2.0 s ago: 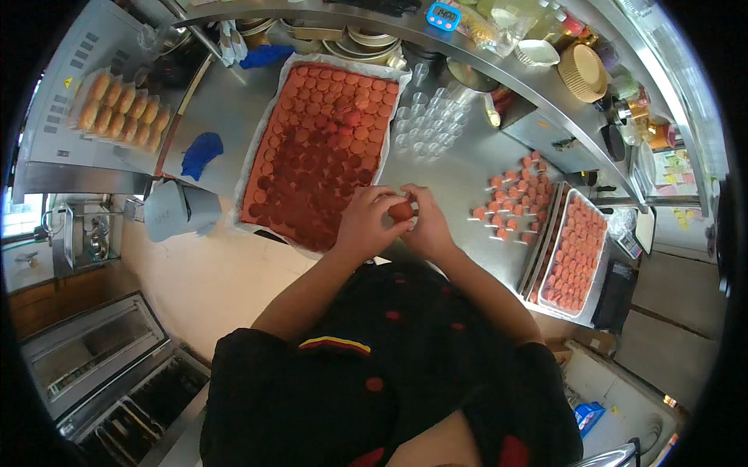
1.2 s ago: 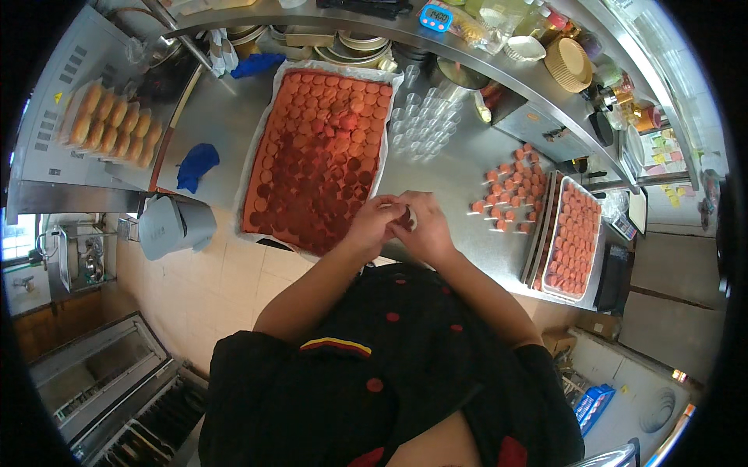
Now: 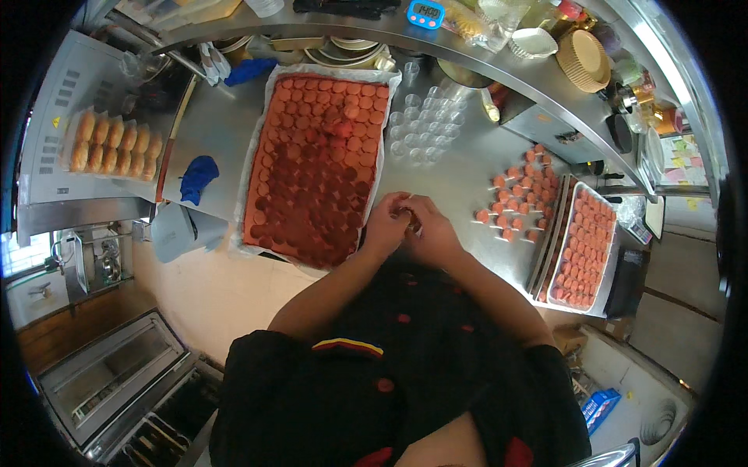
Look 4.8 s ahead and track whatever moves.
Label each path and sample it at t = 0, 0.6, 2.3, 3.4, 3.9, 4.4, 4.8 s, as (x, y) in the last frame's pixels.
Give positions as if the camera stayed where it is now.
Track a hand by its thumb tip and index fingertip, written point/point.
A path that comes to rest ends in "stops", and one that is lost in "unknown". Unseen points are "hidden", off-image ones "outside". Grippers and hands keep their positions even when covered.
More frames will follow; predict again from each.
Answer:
red cake round: hidden hidden (403, 225) (474, 235) (479, 232) (484, 228) (484, 228)
small clear plastic cup: hidden hidden (416, 233) (472, 237) (477, 234) (483, 230) (483, 230)
small clear plastic cup: hidden hidden hidden hidden (431, 158) (438, 203) (435, 230)
left hand: (403, 208)/(403, 195) (320, 159)/(312, 160) (411, 216)/(412, 208) (406, 212)/(400, 202) (297, 157)/(281, 153) (295, 176)/(292, 175) (310, 201)/(297, 186)
right hand: (406, 231)/(405, 205) (426, 184)/(426, 169) (404, 240)/(402, 211) (467, 245)/(474, 225) (436, 185)/(434, 163) (435, 210)/(438, 205) (433, 236)/(437, 231)

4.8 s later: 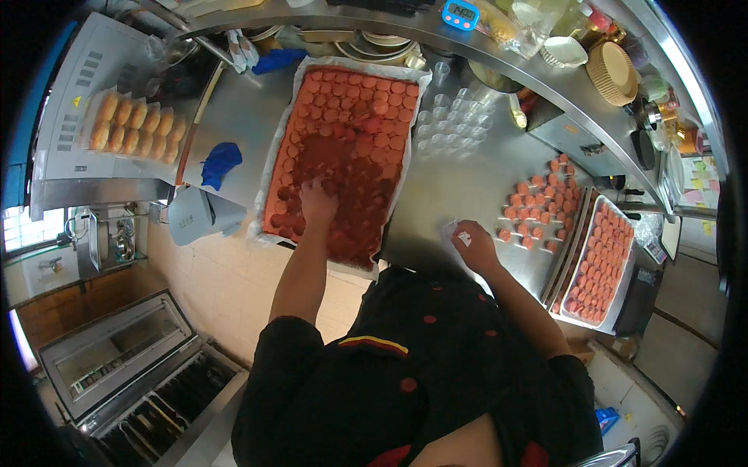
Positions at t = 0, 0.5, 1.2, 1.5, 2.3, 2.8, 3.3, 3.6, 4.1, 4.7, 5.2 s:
red cake round: (327, 187) (324, 191) (314, 201) (319, 200) (343, 213) (324, 214) (317, 213) (376, 206) (440, 218) (431, 221) (442, 218)
small clear plastic cup: (457, 232) (445, 252) (441, 256) (459, 239) (452, 237) (458, 236) (462, 235) (455, 227) (456, 227) (440, 237) (447, 231)
left hand: (333, 194)/(321, 178) (321, 195)/(322, 179) (311, 208)/(313, 192) (324, 201)/(322, 190) (351, 216)/(352, 203) (330, 219)/(326, 202) (322, 215)/(312, 205) (385, 214)/(375, 196) (438, 227)/(441, 201) (440, 221)/(438, 206) (447, 210)/(446, 202)
right hand: (454, 239)/(458, 234) (441, 254)/(445, 249) (438, 259)/(443, 253) (455, 249)/(465, 229) (361, 218)/(361, 207) (379, 199)/(378, 180) (456, 245)/(459, 222) (444, 235)/(448, 212) (440, 232)/(448, 205) (431, 235)/(437, 209) (443, 230)/(443, 206)

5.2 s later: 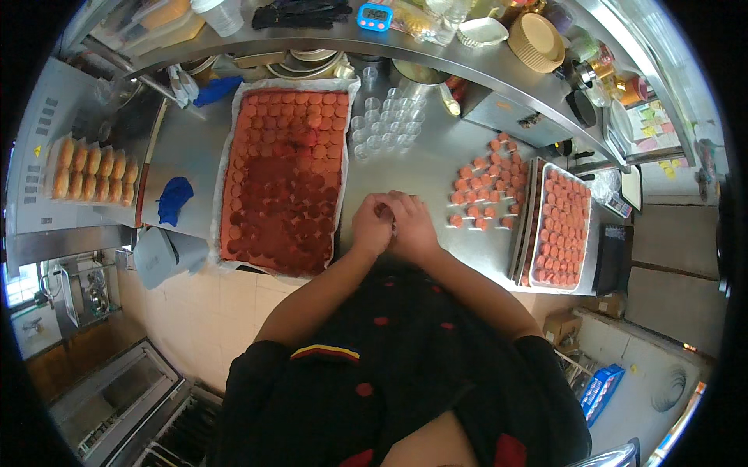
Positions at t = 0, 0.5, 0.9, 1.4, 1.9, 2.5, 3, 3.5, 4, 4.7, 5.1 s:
red cake round: (385, 212) (392, 212) (458, 163) (462, 153) stops
small clear plastic cup: (390, 223) (399, 222) (457, 165) (460, 156) stops
red cake round: hidden hidden hidden hidden (285, 199) (271, 216) (259, 216) (261, 216) (272, 213) (382, 222) (385, 215)
small clear plastic cup: hidden hidden hidden (407, 167) (415, 209) (395, 232) (388, 235) (389, 232) (391, 225) (396, 226) (398, 226)
left hand: (391, 205)/(388, 198) (394, 210)/(390, 203) (355, 205)/(353, 207) (299, 172)/(290, 172) (285, 194)/(280, 187) (265, 215)/(268, 201) (270, 217)/(260, 209) (272, 219)/(263, 213) (274, 217)/(273, 205) (388, 232)/(386, 210) (390, 222)/(383, 204)
right hand: (390, 224)/(384, 200) (396, 227)/(394, 209) (452, 164)/(456, 152) (407, 178)/(408, 174) (409, 216)/(415, 201) (384, 239)/(386, 226) (377, 241)/(379, 230) (378, 238)/(379, 226) (383, 237)/(385, 215) (381, 234)/(386, 208) (385, 231)/(393, 207)

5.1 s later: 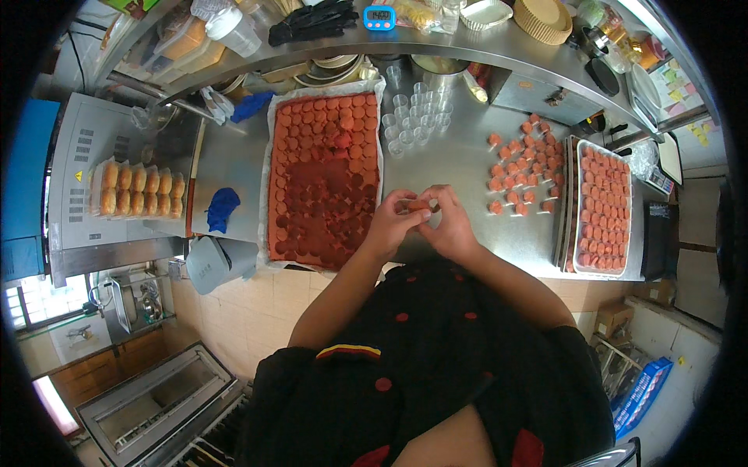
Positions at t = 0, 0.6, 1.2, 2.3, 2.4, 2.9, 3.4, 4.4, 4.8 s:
red cake round: (417, 205) (426, 207) (422, 208) hidden hidden hidden (489, 153) stops
small clear plastic cup: (431, 215) (435, 214) (429, 216) hidden hidden hidden (488, 156) stops
red cake round: hidden hidden hidden hidden hidden (335, 169) (417, 187) (425, 206) (430, 207)
small clear plastic cup: hidden hidden hidden hidden hidden (453, 143) (433, 186) (435, 210) (438, 213)
left hand: (424, 212)/(417, 195) (430, 204)/(426, 195) (428, 201)/(428, 195) (343, 162)/(337, 162) (342, 152)/(331, 152) (334, 171)/(329, 165) (422, 201)/(415, 172) (425, 198)/(422, 189) (425, 196)/(420, 188)
right hand: (419, 221)/(424, 197) (425, 221)/(424, 192) (430, 220)/(427, 194) (476, 159)/(475, 143) (465, 152)/(462, 136) (449, 147)/(450, 143) (421, 202)/(427, 171) (424, 219)/(421, 194) (430, 218)/(425, 192)

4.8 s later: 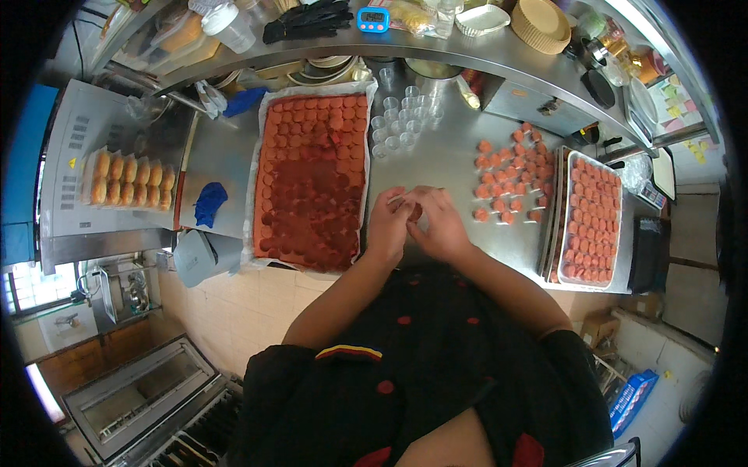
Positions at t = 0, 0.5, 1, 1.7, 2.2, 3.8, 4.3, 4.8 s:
red cake round: (413, 211) (418, 212) (485, 131) stops
small clear plastic cup: (421, 218) (422, 220) (484, 134) stops
red cake round: hidden hidden hidden (315, 170) (410, 197) (412, 206) hidden hidden
small clear plastic cup: hidden hidden hidden (440, 200) (420, 199) (417, 209) hidden hidden
small clear plastic cup: hidden hidden hidden hidden hidden hidden (409, 161) (422, 184)
left hand: (409, 201)/(405, 192) (414, 208)/(407, 197) (348, 206)/(349, 211) (324, 166)/(320, 164) (402, 201)/(398, 191) (412, 200)/(410, 192) (359, 189)/(347, 186) (336, 201)/(329, 193)
right hand: (412, 222)/(408, 197) (423, 220)/(422, 203) (460, 159)/(461, 149) (434, 206)/(436, 190) (405, 209)/(415, 179) (421, 220)/(420, 202) (417, 175)/(410, 156) (420, 189)/(422, 184)

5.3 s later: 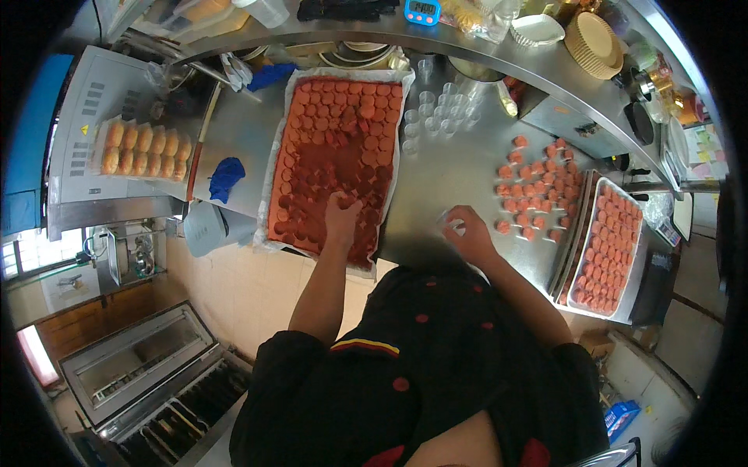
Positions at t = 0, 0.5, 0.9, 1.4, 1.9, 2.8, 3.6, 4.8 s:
red cake round: (346, 202) (346, 206) (423, 220) (432, 223) (434, 223) (433, 221) hidden hidden
small clear plastic cup: (451, 223) (441, 225) (440, 221) (446, 221) (444, 232) (436, 230) hidden hidden
left hand: (358, 203)/(349, 194) (355, 215)/(347, 196) (428, 233)/(428, 207) (436, 233)/(436, 211) (441, 224)/(435, 208) (436, 219)/(431, 203) (359, 166)/(352, 161) (435, 222)/(432, 197)
right hand: (446, 229)/(450, 221) (430, 234)/(441, 208) (424, 237)/(434, 197) (432, 236)/(442, 199) (433, 238)/(440, 211) (437, 240)/(435, 214) (475, 199)/(474, 178) (433, 222)/(442, 187)

